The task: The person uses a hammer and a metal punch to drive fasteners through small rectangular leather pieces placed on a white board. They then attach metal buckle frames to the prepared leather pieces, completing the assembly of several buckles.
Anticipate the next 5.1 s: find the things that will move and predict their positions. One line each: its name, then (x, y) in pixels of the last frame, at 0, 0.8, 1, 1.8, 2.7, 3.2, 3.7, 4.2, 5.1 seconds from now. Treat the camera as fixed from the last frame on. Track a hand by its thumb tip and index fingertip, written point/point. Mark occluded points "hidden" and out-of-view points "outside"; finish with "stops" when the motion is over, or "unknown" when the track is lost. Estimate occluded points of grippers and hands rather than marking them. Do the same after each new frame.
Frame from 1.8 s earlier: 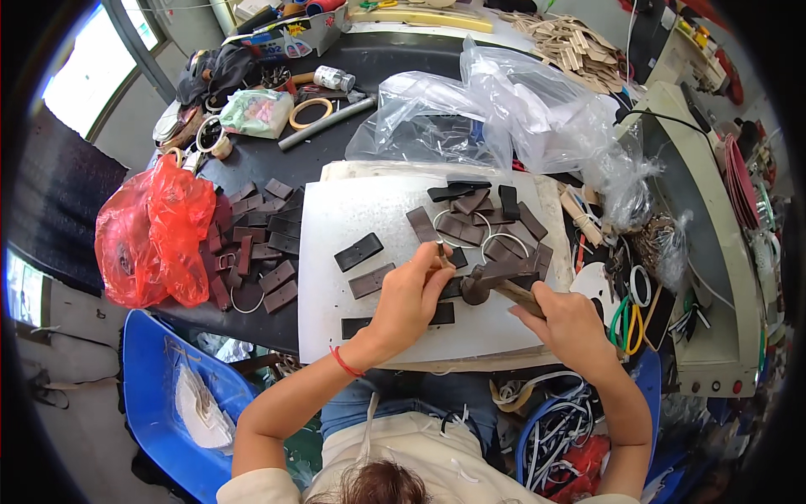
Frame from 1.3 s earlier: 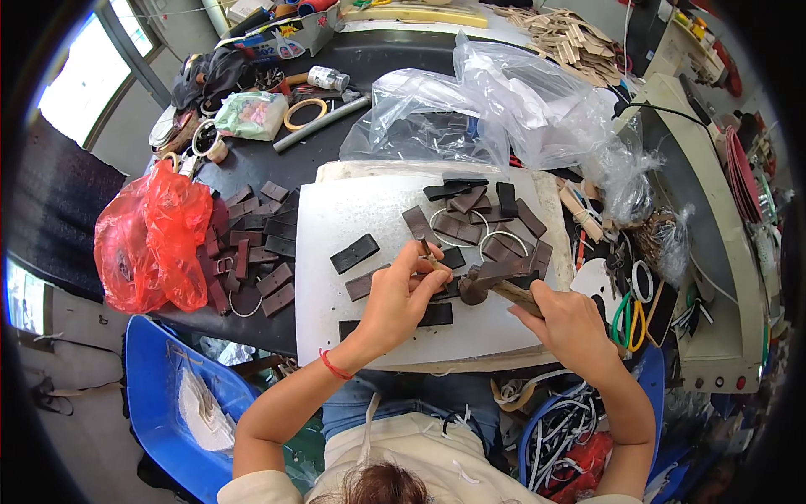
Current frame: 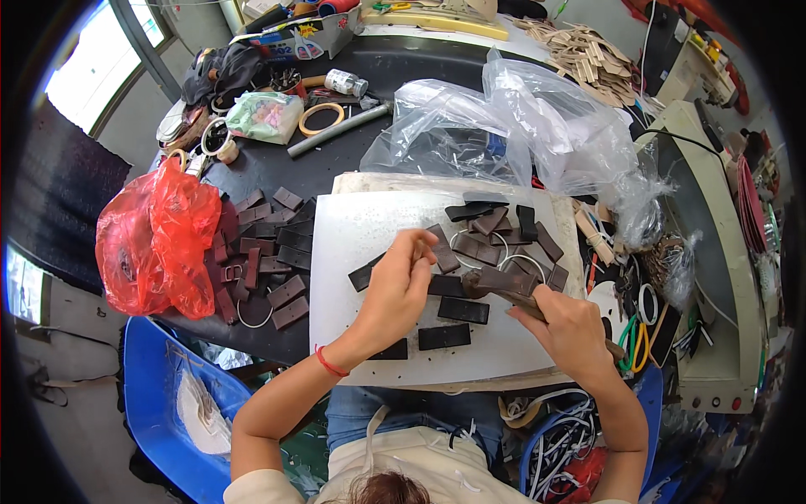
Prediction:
hammer with wooden handle: (514, 294) (503, 288) (453, 305) (418, 293) (409, 309) (407, 290) (609, 310) (596, 313) (596, 313)
thin metal punch: hidden (333, 311) (310, 268) (335, 301) (325, 297) hidden hidden hidden hidden
black leather piece: (365, 273) (365, 273) (365, 273) (365, 273) (365, 273) (365, 273) (365, 273) (331, 253) hidden
black leather piece: (463, 310) (463, 310) (463, 310) (463, 310) (463, 310) (463, 310) (463, 310) (412, 279) hidden
black leather piece: hidden (331, 323) (331, 323) (331, 323) (344, 322) (355, 320) (365, 317) hidden hidden
black leather piece: (467, 212) (467, 212) (467, 212) (467, 212) (467, 212) (467, 212) (467, 212) (467, 212) (491, 203)
left hand: (436, 266)/(434, 242) (328, 307)/(334, 300) (301, 293)/(303, 267) (345, 314)/(337, 302) (342, 312)/(337, 299) (359, 320)/(351, 302) (402, 364)/(369, 279) (336, 310)/(327, 264) (484, 228)/(486, 205)
right hand: (514, 313)/(542, 309) (501, 313)/(519, 304) (450, 334)/(469, 313) (426, 315)/(458, 306) (432, 325)/(452, 313) (414, 314)/(442, 304) (605, 331)/(617, 329) (326, 330)/(338, 276) (518, 251)/(525, 227)

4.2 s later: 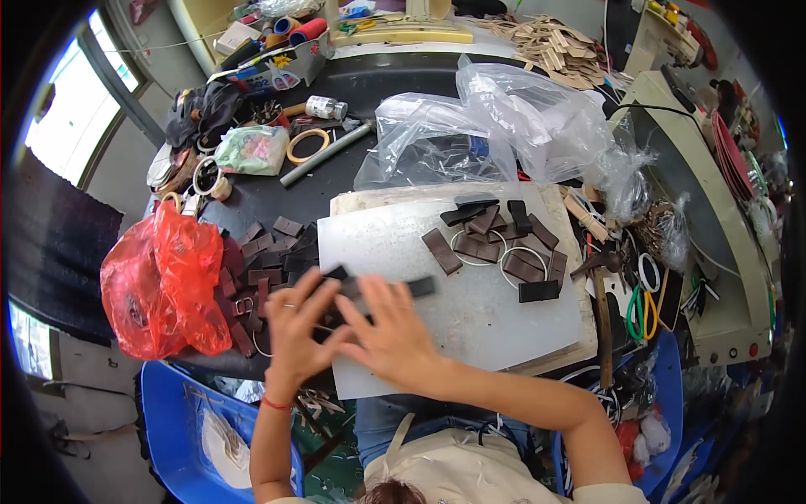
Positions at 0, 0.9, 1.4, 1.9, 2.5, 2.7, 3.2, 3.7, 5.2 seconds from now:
hammer with wooden handle: (601, 296) (601, 296) (601, 296) (601, 296) (601, 296) (601, 296) (601, 296) (601, 296) (465, 252)
thin metal punch: hidden hidden (389, 310) (393, 377) (379, 384) (370, 315) (395, 287) (355, 281) (377, 251)
brown leather piece: (442, 251) (431, 262) (424, 269) (416, 271) (416, 271) (416, 271) (417, 271) (388, 291) (388, 291)
black leather piece: (461, 214) (480, 203) (404, 273) (385, 303) (385, 303) (389, 303) (397, 335) stops
black leather piece: (477, 204) hidden hidden (415, 325) (405, 361) stops
brown leather piece: (484, 219) (480, 218) hidden hidden (406, 329) (405, 327) (450, 323) stops
black leather piece: (519, 217) (514, 211) (490, 221) (480, 315) (469, 342) stops
brown leather piece: (477, 248) (477, 248) (477, 248) (477, 248) (477, 248) (477, 248) (469, 257) (448, 285) (448, 288)
left hand: (348, 329)/(333, 286) (478, 228)/(475, 206) (378, 293)/(395, 270) (403, 354)/(392, 322) (380, 355)/(377, 346) (371, 314)/(372, 300) (397, 300)/(398, 286) (344, 300)/(354, 277) (386, 275)/(379, 261)
right hand: (341, 350)/(345, 296) (513, 244)/(516, 220) (501, 246)/(491, 230) (476, 342)/(481, 300) (480, 352)/(476, 335) (427, 344)/(423, 329) (491, 278)/(487, 262) (471, 297)/(459, 277) (469, 285)/(505, 272)

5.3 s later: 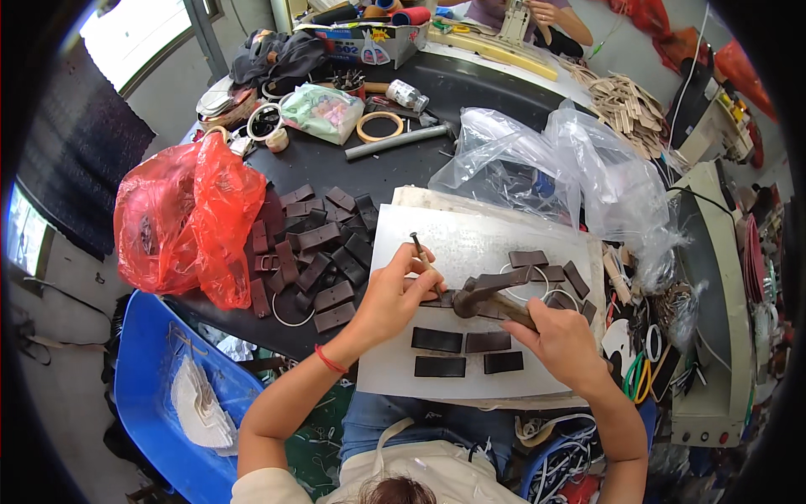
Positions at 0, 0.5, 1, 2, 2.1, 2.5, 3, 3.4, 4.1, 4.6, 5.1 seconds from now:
hammer with wooden handle: (501, 302) (621, 249) (499, 310) (507, 324) (497, 341) (503, 338) (498, 344) (495, 353) (499, 360) (537, 352) (561, 331)
thin metal punch: (419, 249) (457, 282) (417, 279) (440, 308) (422, 292) (439, 317) (430, 292) (414, 332) (423, 327) (454, 351) (435, 326)
black leather piece: (437, 340) (437, 340) (437, 340) (437, 340) (433, 341) (431, 330) (429, 315) stops
black leather piece: (440, 367) (440, 367) (440, 367) (440, 367) (440, 367) (440, 367) (440, 367) (440, 367) (440, 367) (440, 367) (458, 368)
left hand: (435, 273)/(431, 262) (443, 301)/(443, 292) (434, 296)/(432, 279) (438, 325)/(438, 310) (436, 322)/(432, 305) (437, 336)/(441, 324) (437, 325)/(432, 305) (430, 346)/(428, 332) (436, 343)/(429, 333) (442, 367)/(446, 354) (446, 342)/(437, 323)
right hand: (506, 329)/(538, 325) (560, 293)/(580, 294) (500, 333)/(531, 330) (513, 352)/(547, 345) (503, 366)/(536, 359) (512, 361)/(542, 354) (507, 368)/(541, 361) (497, 376)/(531, 374) (514, 385)/(547, 374) (537, 381)/(561, 375) (559, 359)/(585, 358)

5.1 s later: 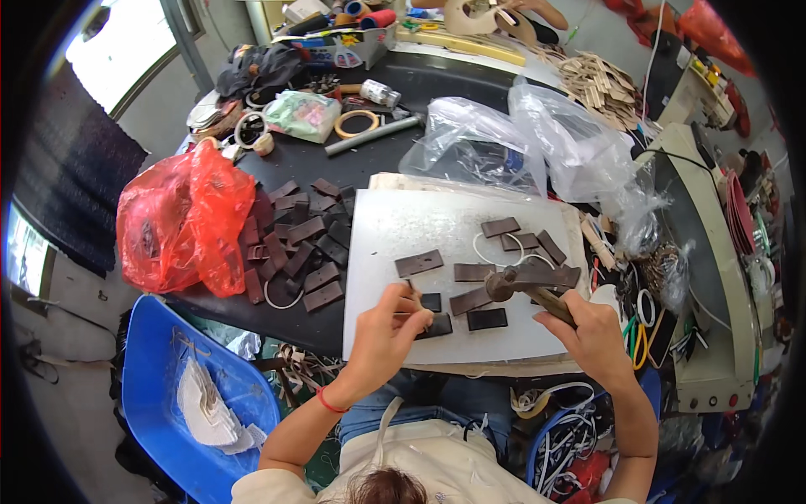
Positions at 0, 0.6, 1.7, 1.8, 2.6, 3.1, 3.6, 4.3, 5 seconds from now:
hammer with wooden handle: (539, 292) (540, 311) (547, 292) (553, 278) (609, 267) (538, 278) (529, 279) (524, 278) (650, 233)
thin metal punch: (413, 294) (419, 296) (476, 288) (481, 287) (479, 295) (439, 237) (461, 237) (455, 230) (487, 265)
black leather piece: (433, 326) (409, 303) stops
left hand: (425, 309)/(415, 291) (412, 309)/(413, 288) (467, 310)/(479, 287) (471, 302)/(474, 284) (468, 308)/(470, 295) (459, 258)/(454, 241) (469, 255)/(468, 245) (468, 252)/(464, 240) (474, 281)/(475, 273)
right hand: (537, 317)/(565, 316) (535, 330)/(563, 328) (562, 301)/(580, 299) (542, 303)/(571, 300) (574, 300)/(591, 302) (540, 303)/(568, 301) (535, 298)/(562, 295) (529, 304)/(555, 300) (572, 262)/(584, 263)

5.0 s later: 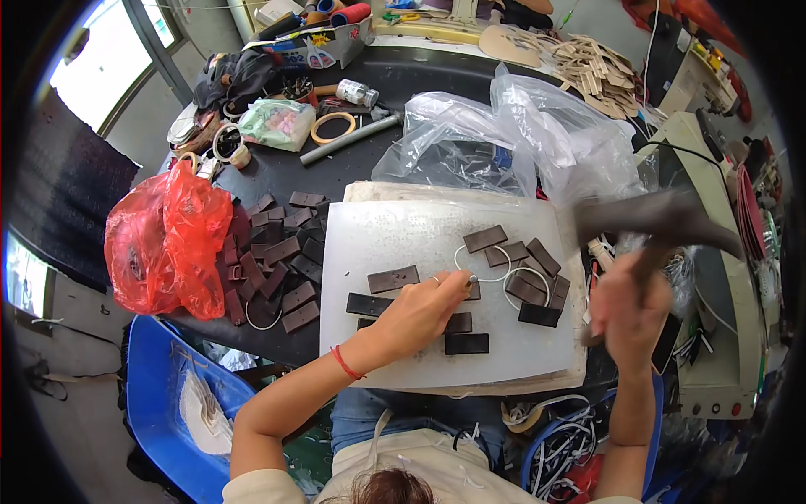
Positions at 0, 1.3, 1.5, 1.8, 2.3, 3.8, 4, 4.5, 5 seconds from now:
hammer with wooden handle: (655, 249) (535, 342) (522, 350) (523, 351) (544, 306) (597, 311) stops
thin metal punch: (472, 280) (444, 301) (442, 310) (447, 313) (478, 329) hidden hidden hidden (491, 241)
brown leather piece: (393, 278) (393, 278) (393, 278) (393, 278) (393, 278) (393, 278) (377, 253) hidden hidden
left hand: (459, 297)/(459, 289) (457, 311)/(458, 293) (455, 323)/(456, 307) (460, 329)/(460, 319) (471, 338)/(474, 322) (468, 336)/(475, 291) (391, 314)/(396, 276) (316, 239)/(314, 211) (497, 252)/(494, 222)
right hand: (562, 283)/(578, 282) (534, 367)/(564, 363) (525, 371)/(556, 370) (526, 371)/(555, 367) (541, 343)/(570, 338) (535, 333)/(547, 310) (386, 337)/(410, 282) (369, 325)/(390, 264) (521, 292)/(530, 282)

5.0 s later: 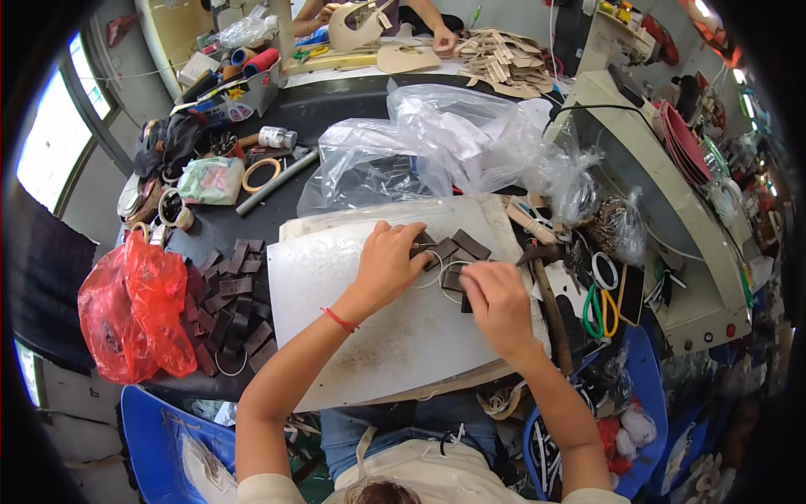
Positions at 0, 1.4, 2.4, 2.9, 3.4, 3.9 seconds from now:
thin metal punch: (422, 246) hidden (336, 326) (316, 314) (370, 307) (280, 316)
black leather piece: (467, 304) (467, 304) (428, 325) stops
brown leather piece: (419, 241) (372, 363) stops
brown leather piece: (440, 253) (430, 247) (347, 324) (356, 331) stops
brown leather piece: (471, 244) (471, 244) (471, 244) (471, 244) (410, 270) (378, 292)
brown leather piece: (462, 260) (462, 260) (462, 260) (400, 295) (397, 313) (397, 313)
brown leather piece: (496, 277) (496, 277) (496, 277) (496, 277) (496, 277) (459, 264)
left hand: (429, 254)/(421, 227) (430, 269)/(422, 249) (340, 339)/(339, 319) (327, 326)/(321, 311) (356, 317)/(360, 300) (285, 318)/(282, 305)
right hand: (459, 285)/(465, 273) (512, 246)/(510, 235) (457, 332)/(446, 318) (417, 300)/(408, 287) (423, 282)/(418, 268) (467, 281)/(466, 261)

